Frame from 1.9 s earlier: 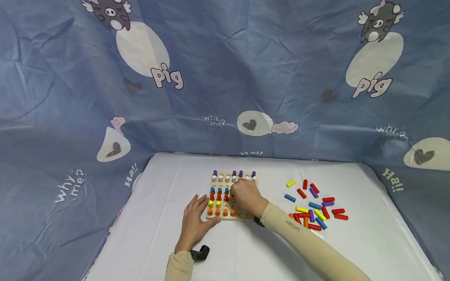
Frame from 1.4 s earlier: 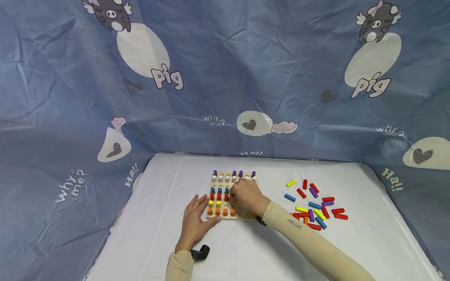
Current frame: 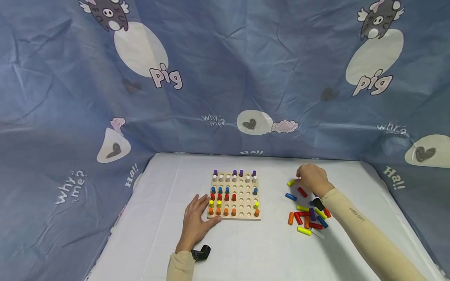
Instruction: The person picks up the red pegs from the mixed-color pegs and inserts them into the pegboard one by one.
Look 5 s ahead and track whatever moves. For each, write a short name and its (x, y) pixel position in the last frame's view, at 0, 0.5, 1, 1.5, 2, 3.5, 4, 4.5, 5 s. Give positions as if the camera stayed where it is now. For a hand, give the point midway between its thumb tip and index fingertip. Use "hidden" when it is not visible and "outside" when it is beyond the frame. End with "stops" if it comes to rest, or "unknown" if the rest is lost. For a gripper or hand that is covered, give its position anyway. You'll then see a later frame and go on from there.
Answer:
red peg: (302, 192) hidden hidden hidden (295, 185) (278, 188) (258, 195) (247, 195) (244, 199)
right hand: (291, 179) (294, 189) (295, 191) (292, 190) (290, 188) (276, 189) (257, 194) (244, 194) (243, 195)

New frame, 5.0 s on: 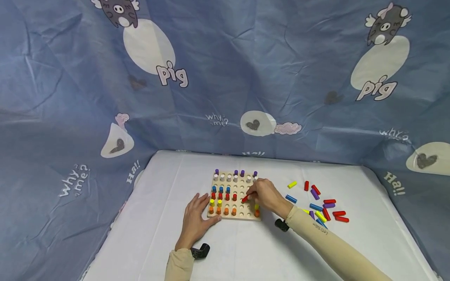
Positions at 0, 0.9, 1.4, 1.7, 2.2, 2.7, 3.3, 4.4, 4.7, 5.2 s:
right hand: (244, 195) (238, 198) (238, 197) (238, 197) (246, 189) (295, 173) (301, 181) (297, 187) (300, 188) (298, 184)

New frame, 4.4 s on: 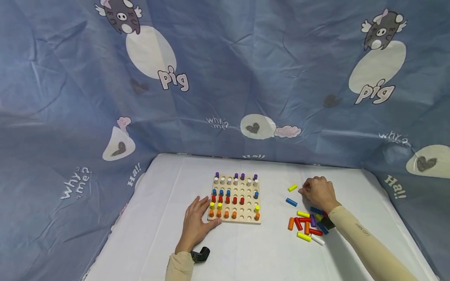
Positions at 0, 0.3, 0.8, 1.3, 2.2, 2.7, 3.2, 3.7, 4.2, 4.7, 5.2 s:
red peg: (306, 188) (307, 188) (304, 187) (292, 187) (271, 197) (260, 200) (253, 201) stops
right hand: (297, 190) (300, 191) (298, 187) (287, 185) (270, 196) (257, 199) (249, 200) (246, 201) (245, 202) (244, 201) (249, 196)

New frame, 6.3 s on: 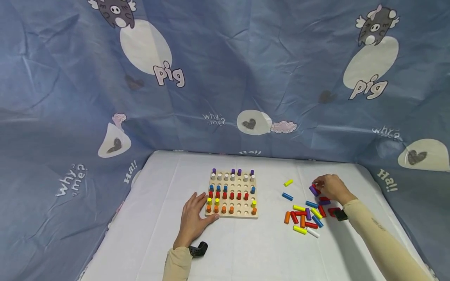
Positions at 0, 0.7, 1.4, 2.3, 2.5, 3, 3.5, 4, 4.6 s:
red peg: (316, 188) (315, 186) (303, 179) (284, 187) (280, 189) (265, 193) (257, 197) stops
right hand: (311, 186) (310, 188) (300, 177) (279, 186) (275, 189) (261, 194) (252, 197) stops

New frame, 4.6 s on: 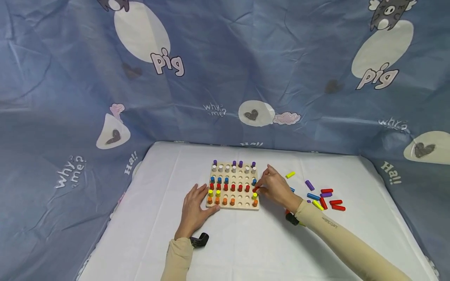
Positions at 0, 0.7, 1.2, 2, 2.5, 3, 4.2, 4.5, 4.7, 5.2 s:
red peg: (327, 190) (327, 190) (327, 190) (326, 190) (324, 188) (323, 187) (300, 169) (285, 164) (276, 162) (255, 158)
right hand: (251, 189) (251, 185) (300, 175) (325, 191) (324, 191) (325, 189) (299, 167) (284, 164) (274, 161) (252, 156)

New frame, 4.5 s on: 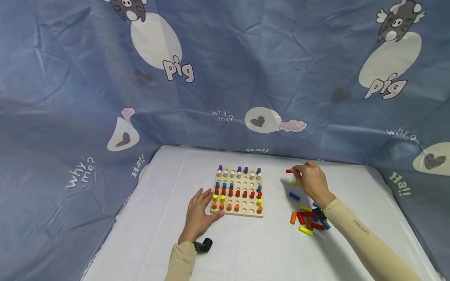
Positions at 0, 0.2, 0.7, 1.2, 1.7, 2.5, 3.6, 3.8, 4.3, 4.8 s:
red peg: (290, 171) (281, 168) (261, 163) (245, 166) (231, 171) (220, 179) stops
right hand: (289, 170) (280, 167) (258, 161) (241, 162) (226, 168) (214, 176) (214, 175) (214, 176) (211, 178) (211, 179)

